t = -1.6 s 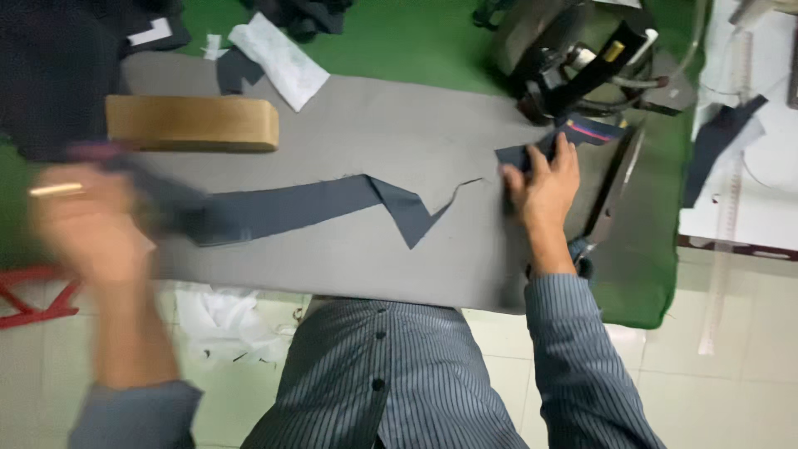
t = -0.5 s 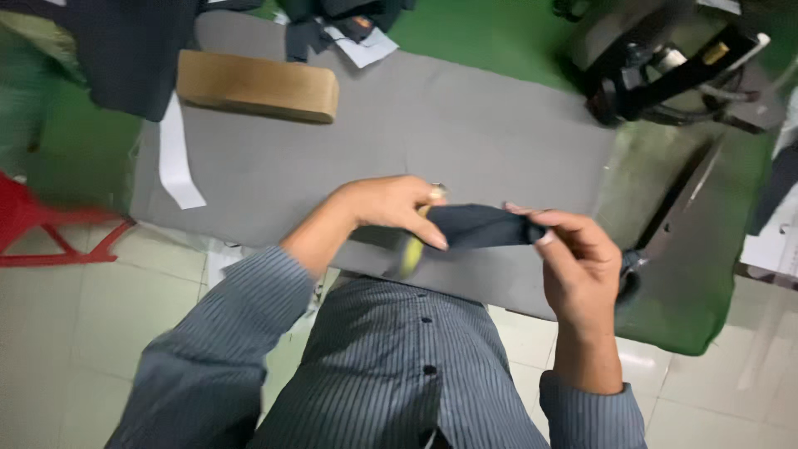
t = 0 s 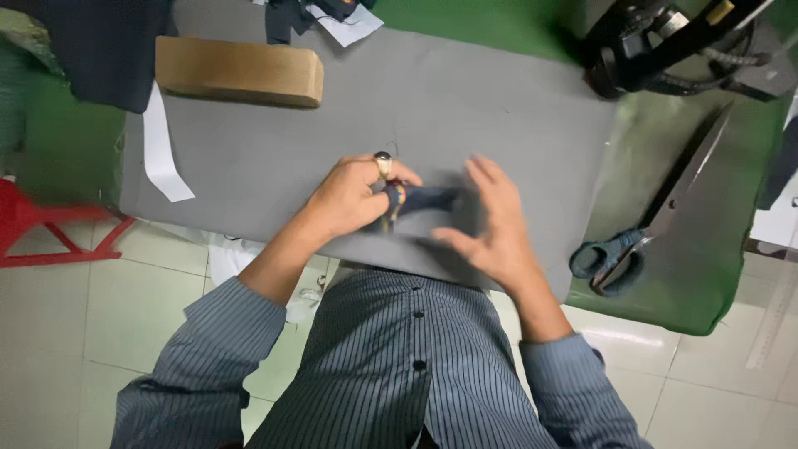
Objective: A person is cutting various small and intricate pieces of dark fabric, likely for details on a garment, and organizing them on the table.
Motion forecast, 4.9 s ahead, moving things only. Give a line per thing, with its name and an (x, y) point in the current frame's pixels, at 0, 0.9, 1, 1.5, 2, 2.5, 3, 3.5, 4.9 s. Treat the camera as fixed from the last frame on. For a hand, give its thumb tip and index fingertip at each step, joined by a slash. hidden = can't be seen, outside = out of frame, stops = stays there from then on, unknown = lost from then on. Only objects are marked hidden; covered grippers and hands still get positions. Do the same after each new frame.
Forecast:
large tailor's scissors with blue handles: (667, 210) (675, 206) (676, 205) (523, 330) (502, 275) (502, 264) (508, 319) (484, 284) (472, 235)
angular dark fabric piece with yellow stripe: (418, 202) (449, 160) (449, 159) (450, 151) (443, 152) (443, 152) (443, 152) (443, 152) (433, 130)
left hand: (400, 187)/(417, 177) (384, 161)/(376, 151) (382, 156)/(373, 143) (464, 228)/(468, 177) (465, 207)/(454, 159) (465, 207)/(453, 159) (450, 207)/(450, 178) (457, 211)/(459, 209) (420, 140)/(421, 143)
right hand: (437, 225)/(467, 166) (591, 261)/(656, 240) (602, 261)/(659, 243) (525, 406)/(515, 396) (493, 344)/(498, 338) (498, 334)/(502, 330) (505, 391)/(500, 386) (485, 362)/(484, 354) (472, 305)/(472, 297)

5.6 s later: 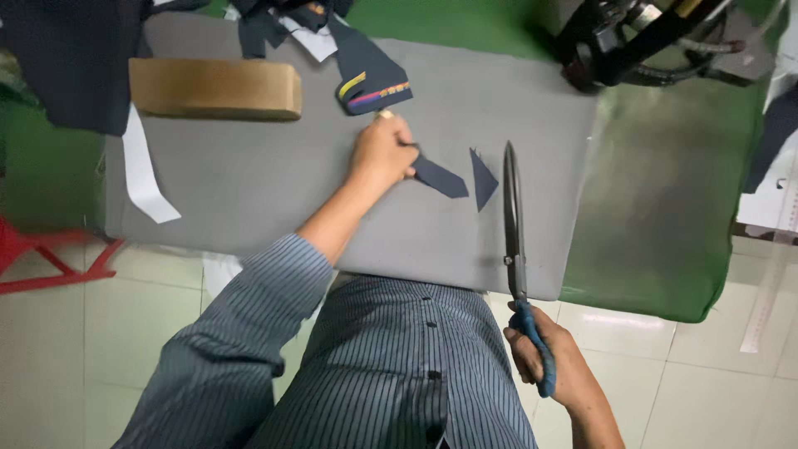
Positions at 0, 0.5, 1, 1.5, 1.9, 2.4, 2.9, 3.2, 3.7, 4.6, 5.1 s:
large tailor's scissors with blue handles: (515, 262) (448, 315) (398, 289) (441, 308) (479, 258) (511, 160) (511, 160) (511, 160) (508, 159) (537, 146) (537, 146)
angular dark fabric piece with yellow stripe: (370, 75) (370, 75) (370, 75) (370, 75) (370, 75) (370, 75) (370, 75) (371, 70) (419, 141) (415, 165) (407, 182)
small narrow dark fabric tab: (436, 176) (407, 193) (412, 192) (419, 188) (415, 186) (463, 248) (569, 241) outside outside hidden hidden
left hand: (414, 152)/(409, 148) (359, 199)/(365, 210) (367, 208)/(364, 209) (394, 234)/(397, 182) (401, 220)/(400, 190) (450, 248)/(455, 243) (400, 177)/(403, 163) (353, 120)/(350, 90) (416, 187)/(417, 186) (399, 203)/(391, 197) (361, 185)/(364, 169)
right hand: (509, 333)/(505, 320) (497, 395)/(486, 392) (397, 355)/(401, 351) (435, 380)/(438, 383) (472, 312)/(488, 300) (480, 251)/(488, 203) (558, 238)/(554, 228) outside (534, 226)/(534, 221) (447, 164)/(456, 149) (436, 207)/(462, 192)

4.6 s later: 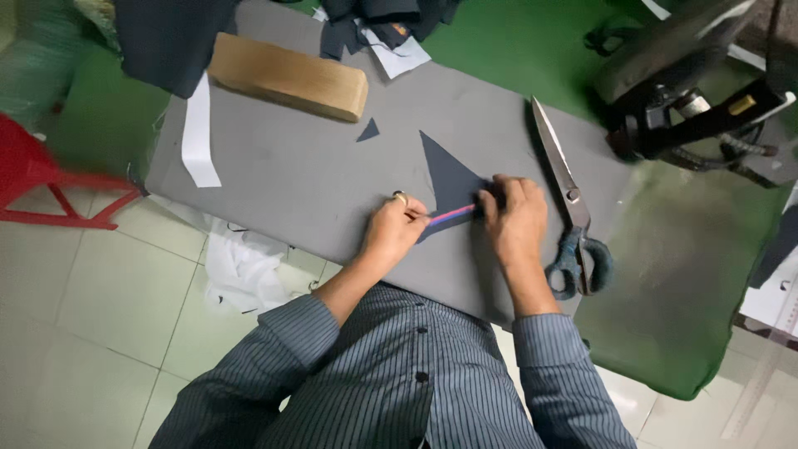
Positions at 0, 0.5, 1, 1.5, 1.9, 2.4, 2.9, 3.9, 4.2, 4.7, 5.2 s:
large tailor's scissors with blue handles: (574, 200) (574, 200) (572, 198) (481, 352) (465, 308) (467, 288) (501, 269) (489, 339) (474, 302) (454, 349) (445, 318)
angular dark fabric piece with yellow stripe: (451, 190) (439, 203) (443, 203) (442, 196) (436, 195) (425, 191) (360, 108) (307, 36) stops
small dark fabric rectangle with orange mark: hidden hidden hidden hidden hidden hidden (447, 195) (410, 222) stops
left hand: (430, 221)/(423, 214) (399, 196)/(405, 182) (438, 216)/(437, 203) (437, 246)/(443, 233) (436, 235)/(438, 241) (431, 234)/(432, 241) (377, 108)/(369, 99) (384, 229)/(369, 222) (383, 231)/(370, 224) (379, 232)/(368, 228) (358, 217)/(348, 212)
right hand: (483, 195)/(495, 184) (465, 233)/(492, 224) (560, 284)/(586, 242) (485, 421)/(477, 408) (470, 381)/(472, 366) (470, 356)/(475, 347) (495, 333)/(500, 318) (493, 408)/(487, 393) (478, 371)/(479, 351) (481, 429)/(466, 397) (465, 383)/(468, 370)

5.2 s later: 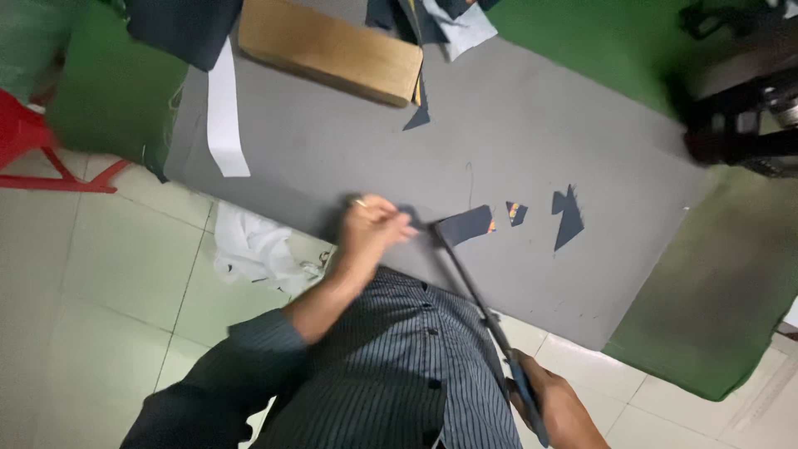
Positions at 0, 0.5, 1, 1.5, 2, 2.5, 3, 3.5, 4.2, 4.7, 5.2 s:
large tailor's scissors with blue handles: (493, 324) (623, 223) stops
long wide dark fabric strip with yellow-striped end: hidden hidden outside (414, 92) (390, 164) (408, 183) (396, 161) (370, 151) (297, 105) stops
small dark fabric rectangle with orange mark: (465, 226) (465, 226) (457, 229) (530, 242) (548, 178) stops
narrow dark fabric strip: hidden hidden hidden hidden hidden hidden hidden hidden (534, 9) (473, 167) (450, 192)
short narrow dark fabric strip: hidden hidden hidden hidden hidden hidden hidden hidden hidden (464, 228) (527, 249)
left hand: (403, 216)/(391, 209) (421, 75)/(420, 82) outside (404, 133)/(440, 94) (394, 246)/(401, 234) (408, 248)/(412, 241) (149, 96)/(168, 34) (417, 32)/(434, 8) (499, 87)/(494, 33) (406, 202)/(408, 189) (378, 215)/(374, 204)
right hand: (511, 389)/(513, 375) (617, 300)/(643, 261) (469, 232)/(487, 220) (540, 246)/(555, 224) (538, 210)/(596, 166) (517, 313)/(523, 308) (593, 288)/(592, 280) (470, 248)/(480, 251) (497, 163)/(511, 120) (494, 215)/(508, 217) (549, 264)/(554, 259)

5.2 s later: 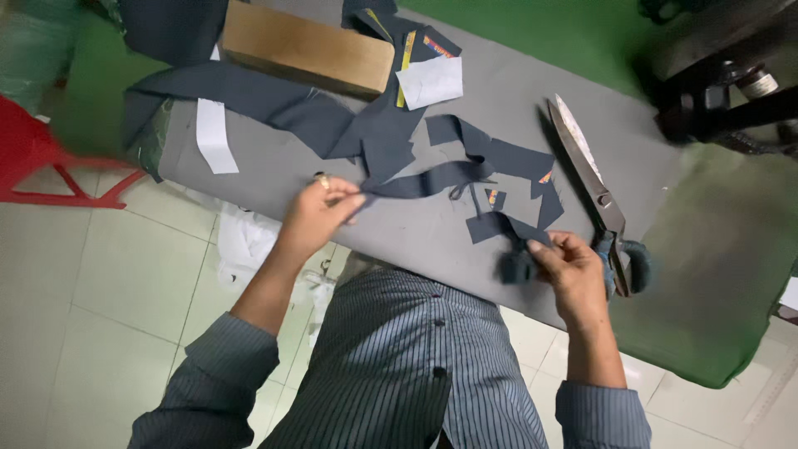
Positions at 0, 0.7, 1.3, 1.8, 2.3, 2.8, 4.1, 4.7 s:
narrow dark fabric strip: (430, 178) (390, 207) (658, 321) (585, 303) hidden hidden hidden hidden
short narrow dark fabric strip: (509, 232) (524, 230) (579, 228) (558, 321) hidden hidden hidden hidden
tapered dark fabric strip: hidden hidden hidden outside outside outside (478, 176) (469, 252)
left hand: (360, 202)/(357, 193) (335, 159)/(329, 150) (550, 228)/(550, 222) (550, 309)/(560, 259) (398, 179)/(399, 167) (484, 40)/(493, 14) (467, 279)/(466, 271) (462, 218)/(465, 211)
right hand: (532, 247)/(538, 242) (431, 294)/(434, 292) (672, 319)/(652, 296) (628, 281)/(628, 284) unknown

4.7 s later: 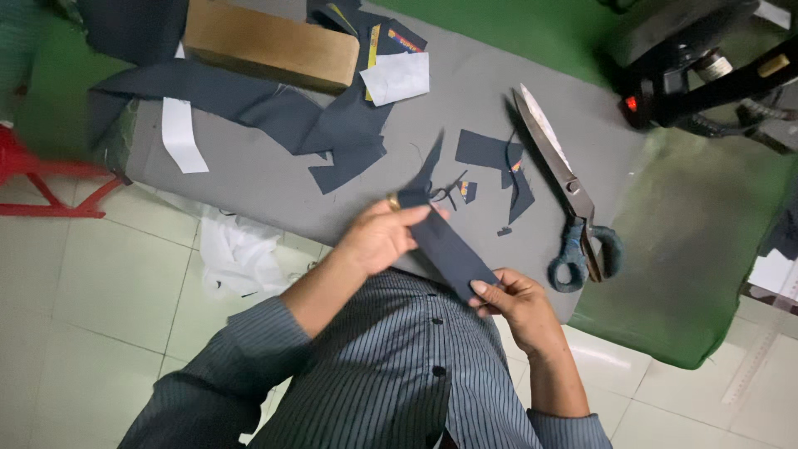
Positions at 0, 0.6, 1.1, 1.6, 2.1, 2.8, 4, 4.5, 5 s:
angular dark fabric piece with yellow stripe: (337, 15) (337, 15) (337, 15) (337, 15) (337, 15) (337, 15) (351, 10) (366, 152) (330, 136)
long wide dark fabric strip with yellow-striped end: (268, 106) (268, 106) (259, 103) (260, 157) (348, 136) (332, 179) (329, 169) (338, 200) (316, 192)
wooden block: (271, 44) (271, 44) (271, 44) (271, 44) (271, 44) hidden (218, 3) stops
tapered dark fabric strip: (443, 243) (399, 228) (510, 26) (467, 45) stops
left hand: (431, 209)/(434, 202) (329, 195)/(321, 199) (334, 134)/(314, 119) (364, 188)/(353, 189) (316, 134)/(304, 124) unknown
right hand: (476, 283)/(478, 289) (469, 247)/(475, 261) (501, 47)/(505, 47) (368, 207)/(347, 156) (454, 161)/(470, 161) (449, 209)/(457, 206) (429, 249)/(433, 249) (431, 259)/(437, 260) (432, 268)/(438, 267)

